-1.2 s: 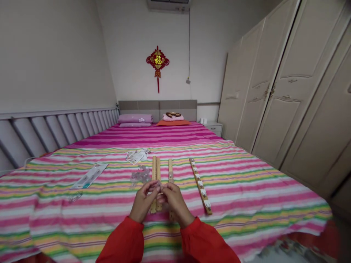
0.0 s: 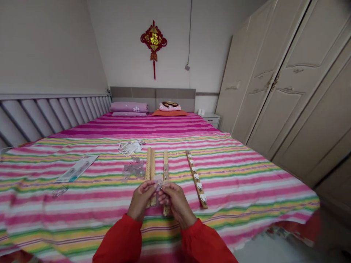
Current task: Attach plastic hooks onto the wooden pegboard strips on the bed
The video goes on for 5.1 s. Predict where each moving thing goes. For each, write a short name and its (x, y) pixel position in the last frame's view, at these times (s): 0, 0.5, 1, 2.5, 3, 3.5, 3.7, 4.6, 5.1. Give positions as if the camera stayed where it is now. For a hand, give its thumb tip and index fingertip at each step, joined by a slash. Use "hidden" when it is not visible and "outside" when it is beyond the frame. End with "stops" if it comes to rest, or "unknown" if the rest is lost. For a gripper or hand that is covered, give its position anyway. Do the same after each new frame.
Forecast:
clear plastic adhesive hook: (159, 185) (166, 157) (166, 158) (166, 160) (166, 160) (166, 167) stops
left hand: (158, 184)/(156, 182) (167, 160)/(164, 158) (165, 160)/(165, 159) (167, 162)/(169, 161) (168, 162)/(168, 161) (167, 160)/(165, 155) (165, 159)/(164, 156) (116, 185)/(123, 178) (110, 185)/(112, 181)
right hand: (162, 185)/(163, 188) (168, 159)/(169, 161) (169, 160)/(168, 161) (166, 161)/(164, 160) unknown

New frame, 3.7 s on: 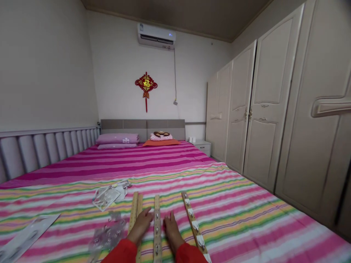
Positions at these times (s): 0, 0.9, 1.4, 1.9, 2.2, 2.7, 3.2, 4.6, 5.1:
clear plastic adhesive hook: hidden outside outside outside outside outside outside (156, 197) (157, 203)
left hand: (156, 213)/(154, 207) outside outside outside/(83, 261) outside/(88, 261) outside/(101, 254) (142, 254)/(151, 252) (156, 201)/(156, 203) (156, 205)/(156, 205)
right hand: (163, 212)/(167, 208) (187, 250)/(184, 255) (188, 254)/(186, 256) (184, 262)/(181, 259) outside/(181, 259) outside/(181, 261) (158, 250)/(155, 252) (160, 199)/(161, 199) unknown

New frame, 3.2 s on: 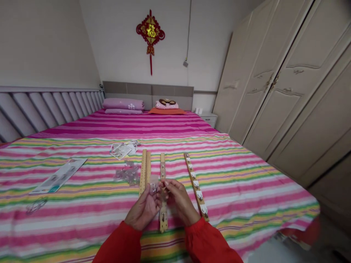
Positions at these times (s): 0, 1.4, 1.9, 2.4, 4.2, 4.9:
clear plastic adhesive hook: (155, 188) (163, 153) (163, 158) (163, 159) (164, 165) (164, 165)
left hand: (153, 184)/(159, 184) (161, 157)/(162, 158) (161, 160)/(161, 160) (162, 161)/(163, 158) unknown
right hand: (165, 182)/(163, 184) (165, 156)/(166, 156) unknown

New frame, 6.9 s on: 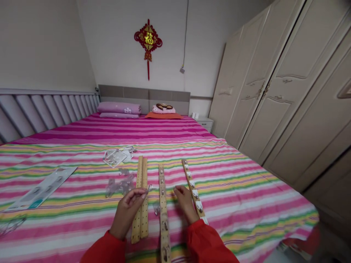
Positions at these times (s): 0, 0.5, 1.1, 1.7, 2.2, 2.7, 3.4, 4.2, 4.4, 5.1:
clear plastic adhesive hook: (147, 190) (156, 195) (158, 186) (159, 178) (161, 160) (161, 162) (162, 166) stops
left hand: (146, 193)/(144, 192) (152, 202)/(154, 200) (155, 189)/(157, 186) (160, 179)/(159, 181) (161, 160)/(159, 161) unknown
right hand: (174, 187)/(174, 189) (163, 191)/(161, 192) (161, 190)/(157, 181) (162, 176)/(161, 173) (163, 158)/(163, 156) (163, 163)/(162, 160) (163, 166)/(163, 162) unknown

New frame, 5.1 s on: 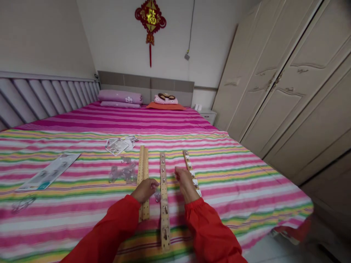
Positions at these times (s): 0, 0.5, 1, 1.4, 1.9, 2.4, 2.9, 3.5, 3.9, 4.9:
clear plastic adhesive hook: (157, 197) (160, 183) (165, 186) (164, 190) (163, 191) stops
left hand: (156, 190)/(159, 187) (158, 182)/(159, 179) (163, 180)/(162, 177) (158, 190)/(164, 186) (157, 194)/(166, 189) (160, 193)/(164, 191) (161, 193)/(163, 192) (161, 193)/(164, 190) (153, 190)/(157, 185) (122, 195)/(120, 207)
right hand: (174, 167)/(177, 171) (168, 181)/(167, 179) (168, 185)/(169, 185) (168, 188)/(169, 187) (167, 190)/(170, 188) unknown

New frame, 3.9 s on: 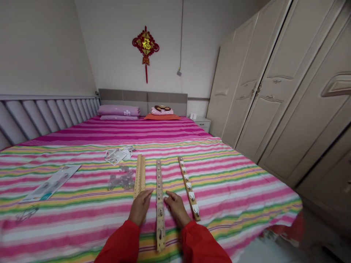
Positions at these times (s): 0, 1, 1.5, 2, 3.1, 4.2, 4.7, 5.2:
clear plastic adhesive hook: (159, 176) (159, 176) (159, 176) (159, 176) (159, 176) (159, 176) (160, 176) (174, 172)
clear plastic adhesive hook: (159, 169) (159, 169) (159, 169) (159, 169) (159, 169) (159, 169) (160, 169) (173, 165)
clear plastic adhesive hook: (159, 163) (159, 163) (159, 163) (159, 163) (159, 163) (159, 163) (159, 163) (172, 159)
clear plastic adhesive hook: (160, 197) (160, 197) (160, 197) (160, 197) (160, 197) (160, 197) (163, 196) (177, 190)
wooden pegboard strip with clear hooks: (160, 197) (160, 197) (160, 197) (160, 197) (160, 197) (160, 197) (162, 195) (177, 190)
left hand: (150, 195)/(154, 190) (121, 201)/(118, 213) unknown
right hand: (165, 197)/(164, 192) (172, 191)/(171, 199) (171, 190)/(171, 197) (172, 191)/(171, 197) (172, 192)/(172, 198) (162, 252)/(158, 244) (167, 240)/(163, 239) (182, 228)/(179, 225)

